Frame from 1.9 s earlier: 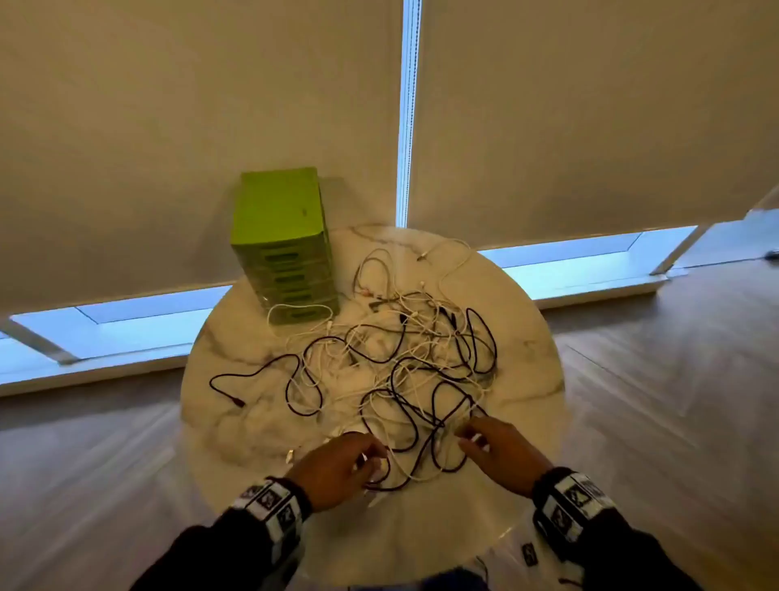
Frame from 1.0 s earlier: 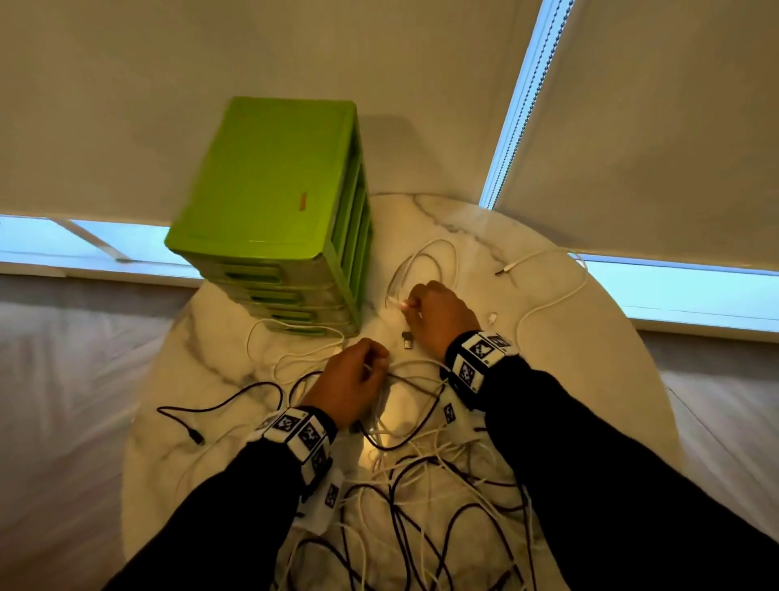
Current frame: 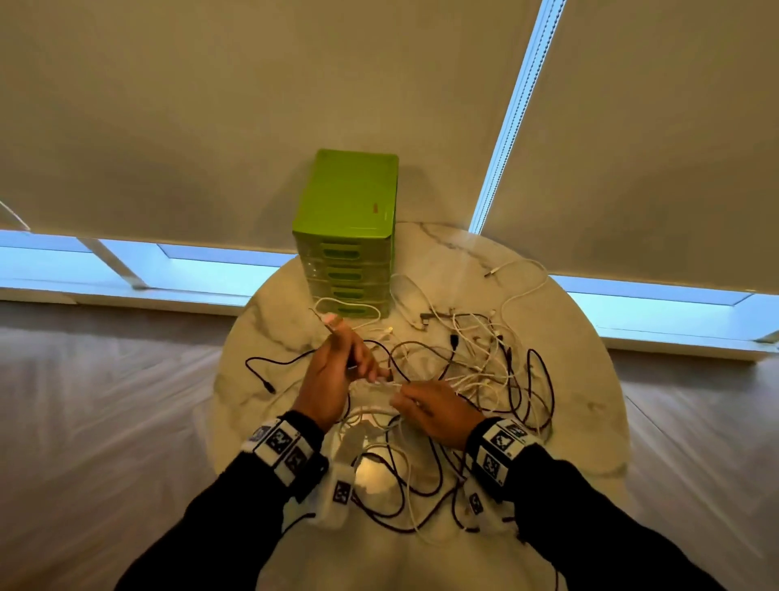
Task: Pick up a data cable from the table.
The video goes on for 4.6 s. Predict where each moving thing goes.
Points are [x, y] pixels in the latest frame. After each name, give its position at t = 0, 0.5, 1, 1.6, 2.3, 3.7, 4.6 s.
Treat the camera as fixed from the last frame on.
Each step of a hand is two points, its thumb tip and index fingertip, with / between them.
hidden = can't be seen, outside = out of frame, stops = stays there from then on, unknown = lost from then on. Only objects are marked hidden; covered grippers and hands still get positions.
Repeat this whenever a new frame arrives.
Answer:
pink data cable: [371, 380] [400, 352] [377, 349] [378, 328] [438, 322] [558, 375] [517, 363]
left hand: [343, 324]/[362, 360] [382, 349]/[406, 381] [297, 278]/[312, 302] [379, 314]/[389, 349] [432, 315]/[443, 326] [515, 343]/[541, 365] [502, 319]/[508, 328]
right hand: [393, 398]/[404, 413] [417, 367]/[423, 385] [438, 383]/[443, 406] [377, 352]/[374, 365] [513, 411]/[492, 386] [626, 431]/[611, 443] [554, 396]/[544, 403]

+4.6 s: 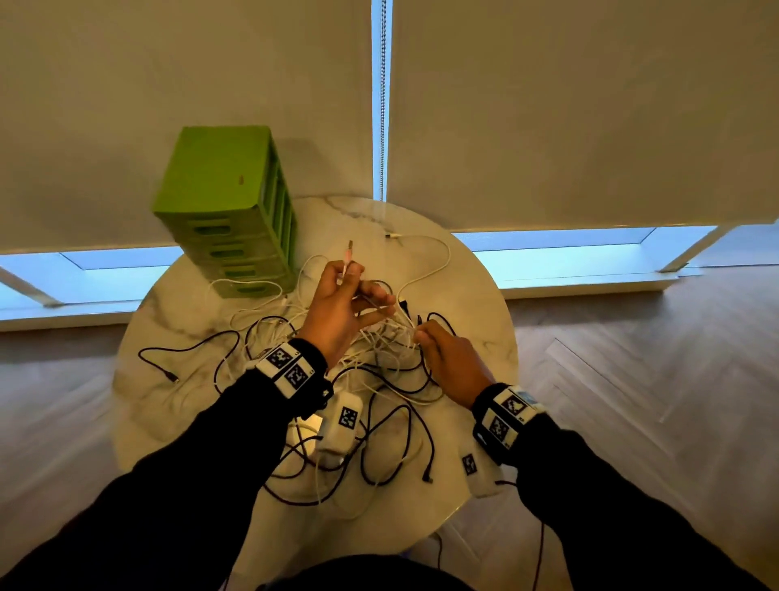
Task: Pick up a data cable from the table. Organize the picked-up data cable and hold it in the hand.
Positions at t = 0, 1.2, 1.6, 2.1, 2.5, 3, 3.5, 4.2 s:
pink data cable: [396, 311] [347, 275] [332, 283] [319, 370] [309, 368] [262, 345] [239, 339] [242, 395]
white data cable: [438, 266] [394, 290] [355, 324] [315, 354] [352, 345] [327, 305] [280, 356] [316, 354]
left hand: [355, 268]/[363, 275] [350, 278]/[356, 290] [336, 270]/[355, 288] [327, 376]/[326, 396] [314, 360]/[318, 371] [271, 337]/[290, 361] [254, 336]/[272, 346] [235, 303]/[221, 333]
right hand: [420, 333]/[416, 341] [398, 269]/[399, 272] [359, 361]/[363, 362] [304, 329]/[317, 362] [327, 311]/[325, 321] [334, 323]/[336, 338] [295, 379]/[299, 387] [358, 343]/[364, 364]

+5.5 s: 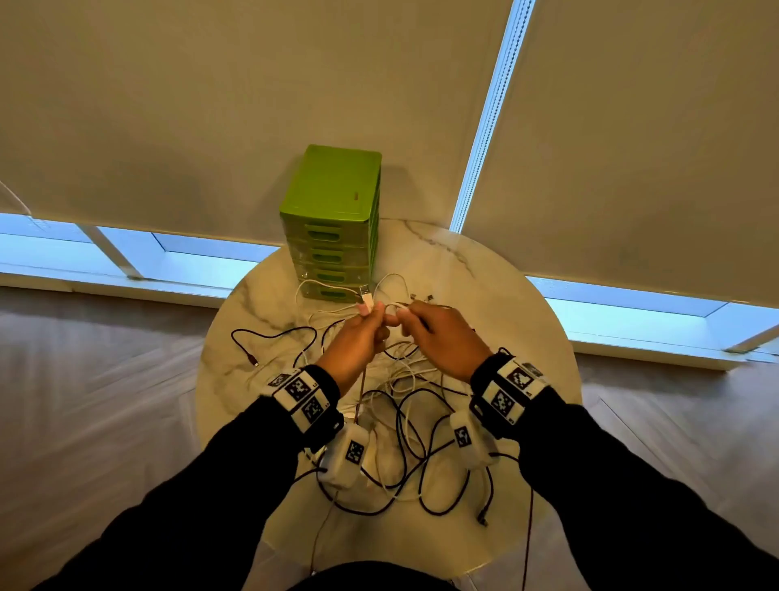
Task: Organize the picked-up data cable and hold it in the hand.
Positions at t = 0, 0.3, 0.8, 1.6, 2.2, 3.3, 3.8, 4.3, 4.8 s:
pink data cable: [363, 384] [365, 366] [324, 277] [278, 259] [447, 306] [475, 414] [498, 463] [498, 431] [494, 425]
white data cable: [389, 311] [383, 331] [387, 299] [374, 320] [501, 407] [490, 444] [530, 430] [525, 445] [503, 419]
left hand: [379, 300]/[399, 324] [360, 274]/[374, 292] [344, 267]/[359, 288] [310, 257]/[314, 252] [480, 319]/[478, 320] [512, 332]/[520, 353] [548, 372]/[556, 401] [530, 346]/[542, 376] [501, 322]/[514, 358]
right hand: [401, 309]/[403, 332] [382, 365]/[394, 389] [423, 315]/[426, 334] [434, 354]/[441, 375] [522, 479]/[545, 378] [580, 449]/[568, 452] [537, 448]/[542, 439] [517, 496]/[553, 413] [582, 434]/[578, 446]

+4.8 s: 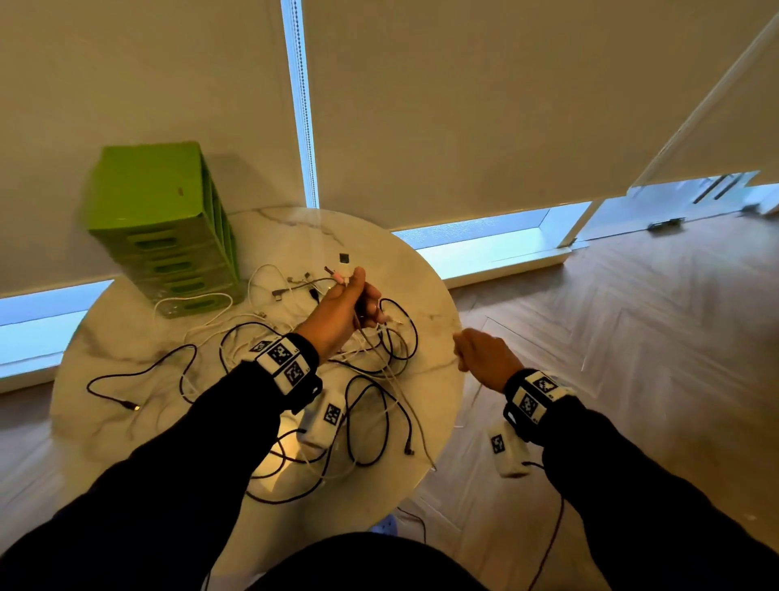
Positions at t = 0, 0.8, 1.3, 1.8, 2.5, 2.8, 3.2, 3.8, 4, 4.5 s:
pink data cable: [380, 359] [337, 308] [302, 337] [311, 334] [290, 293] [276, 291] [262, 308] [258, 341] [245, 348] [256, 348]
white data cable: [389, 353] [350, 313] [322, 351] [334, 345] [340, 342] [339, 341] [316, 364] [279, 348] [267, 351] [294, 377]
black data cable: [399, 331] [399, 331] [399, 331] [371, 311] [362, 279] [342, 263] [289, 300] [261, 321] [265, 318] [227, 291]
left hand: [357, 269]/[378, 296] [283, 239]/[293, 263] [307, 274]/[303, 292] [314, 280]/[312, 294] [309, 287]/[319, 303] [285, 279]/[316, 284] [279, 291]/[297, 297] [197, 275]/[231, 306] [137, 268]/[171, 299] [222, 283]/[260, 297]
right hand: [455, 340]/[456, 352] [383, 359]/[391, 349] [330, 337]/[342, 369] [369, 301]/[372, 305] [355, 258]/[358, 261] [321, 242]/[326, 245] [293, 312]/[300, 312] [302, 334]/[315, 359] [330, 330]/[347, 349] [242, 299]/[250, 323]

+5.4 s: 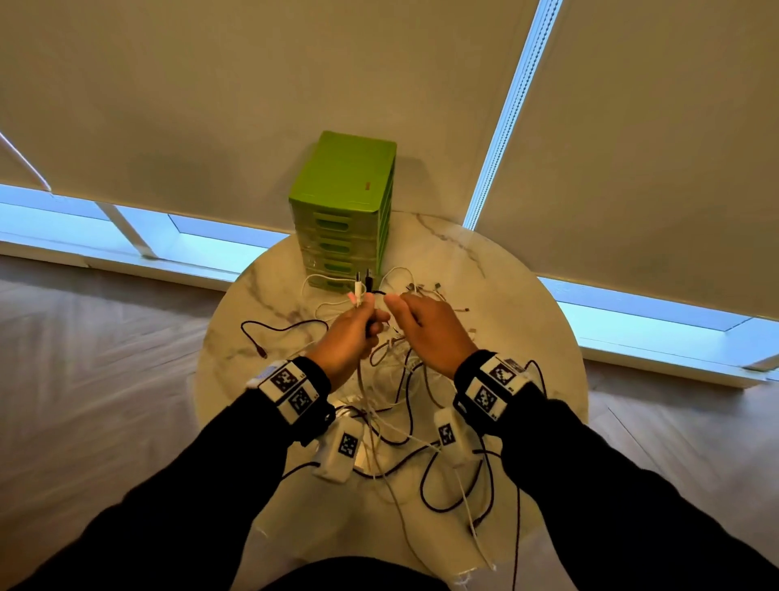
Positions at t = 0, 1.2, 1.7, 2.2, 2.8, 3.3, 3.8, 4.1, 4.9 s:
pink data cable: [363, 390] [363, 394] [430, 426] [479, 448] [470, 452] [455, 442] [474, 370] [474, 358] [456, 405]
white data cable: [383, 420] [387, 432] [451, 443] [475, 477] [471, 479] [467, 473] [480, 377] [476, 366] [470, 436]
black data cable: [377, 299] [385, 318] [515, 384] [531, 426] [490, 431] [488, 460] [475, 385] [474, 358] [486, 421]
left hand: [367, 292]/[384, 320] [393, 279]/[407, 302] [467, 297]/[480, 314] [529, 376]/[540, 402] [513, 360]/[531, 384] [483, 325]/[492, 344] [470, 305]/[493, 325] [470, 278]/[472, 295] [463, 317]/[462, 332]
right hand: [390, 297]/[397, 326] [384, 324]/[394, 355] [575, 434]/[567, 434] [504, 448]/[534, 414] [474, 442]/[494, 406] [538, 482]/[540, 449] [487, 399]/[493, 444] [485, 375]/[483, 411] [526, 405]/[531, 398]

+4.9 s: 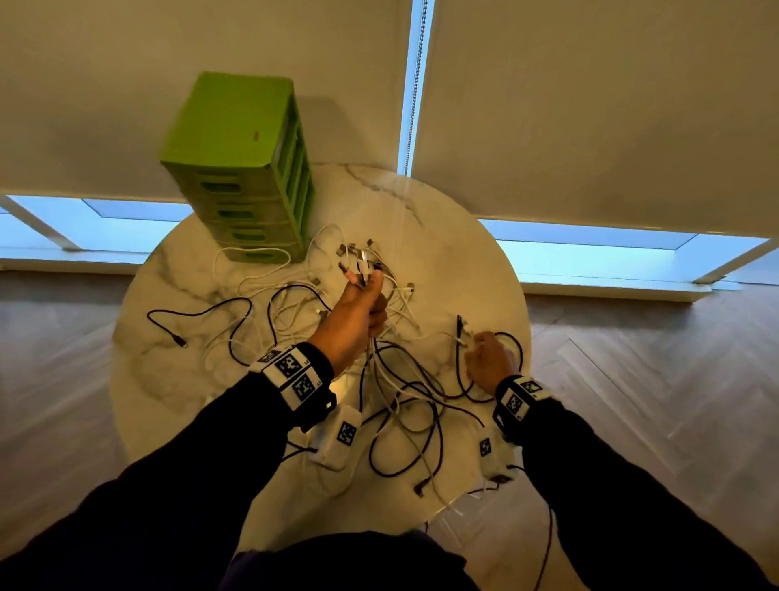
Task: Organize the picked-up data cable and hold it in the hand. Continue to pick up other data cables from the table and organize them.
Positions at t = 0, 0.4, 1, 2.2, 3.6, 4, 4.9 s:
pink data cable: [375, 372] [375, 377] [329, 358] [268, 336] [263, 378] [271, 371] [270, 391]
white data cable: [392, 402] [395, 402] [346, 380] [291, 350] [299, 418] [298, 405] [299, 432]
black data cable: [408, 384] [413, 393] [346, 371] [298, 354] [299, 415] [303, 412] [301, 434]
white data cable: [467, 338] [480, 253] [355, 326] [325, 322] [305, 255] [293, 297] [303, 272]
left hand: [374, 275]/[374, 292] [380, 282]/[388, 298] [332, 283]/[329, 302] [195, 198]/[216, 236] [251, 243]/[279, 267] [225, 213]/[256, 249] [281, 255]/[300, 266]
right hand: [468, 354]/[474, 346] [483, 263]/[477, 255] [355, 343]/[350, 355] [376, 332]/[386, 351] [324, 266]/[329, 300] [299, 334]/[320, 360] [275, 293]/[285, 309]

